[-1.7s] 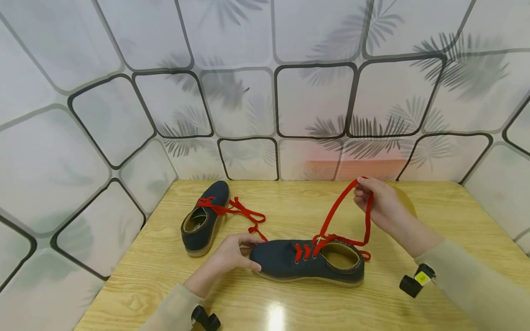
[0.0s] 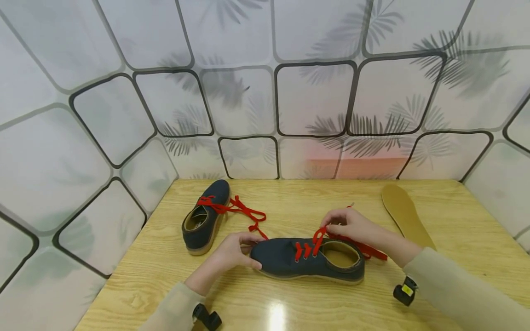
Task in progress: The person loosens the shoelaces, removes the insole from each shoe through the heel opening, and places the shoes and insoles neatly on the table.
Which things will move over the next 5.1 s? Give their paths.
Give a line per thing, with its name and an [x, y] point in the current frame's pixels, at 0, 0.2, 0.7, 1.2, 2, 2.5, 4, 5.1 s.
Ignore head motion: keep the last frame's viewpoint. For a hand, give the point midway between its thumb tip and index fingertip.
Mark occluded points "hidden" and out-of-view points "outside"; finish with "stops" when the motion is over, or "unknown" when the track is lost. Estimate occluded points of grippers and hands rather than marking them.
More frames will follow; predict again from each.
right hand: [322, 228] [319, 224] [327, 222] [330, 243] [331, 253] [332, 255] [336, 264] [333, 266]

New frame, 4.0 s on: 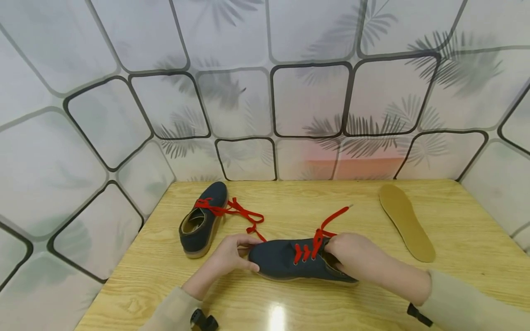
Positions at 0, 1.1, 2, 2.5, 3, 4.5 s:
right hand: [334, 265] [331, 267] [324, 256] [322, 249] [335, 252] [337, 242]

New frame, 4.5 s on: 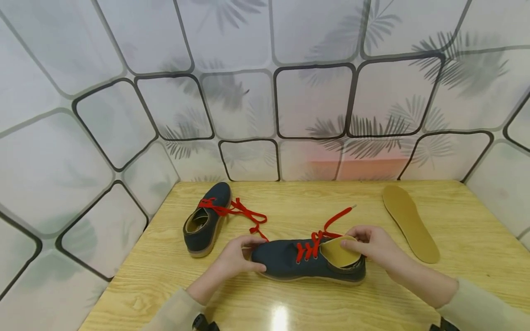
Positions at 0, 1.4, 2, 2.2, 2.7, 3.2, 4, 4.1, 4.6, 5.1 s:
tan insole: [341, 251] [347, 249] [350, 250] [351, 250] [354, 251] [358, 251] [364, 251] [366, 251] [369, 250] [373, 249]
right hand: [340, 243] [354, 239] [358, 242] [360, 243] [367, 242] [374, 242] [385, 240] [386, 239] [394, 240] [401, 239]

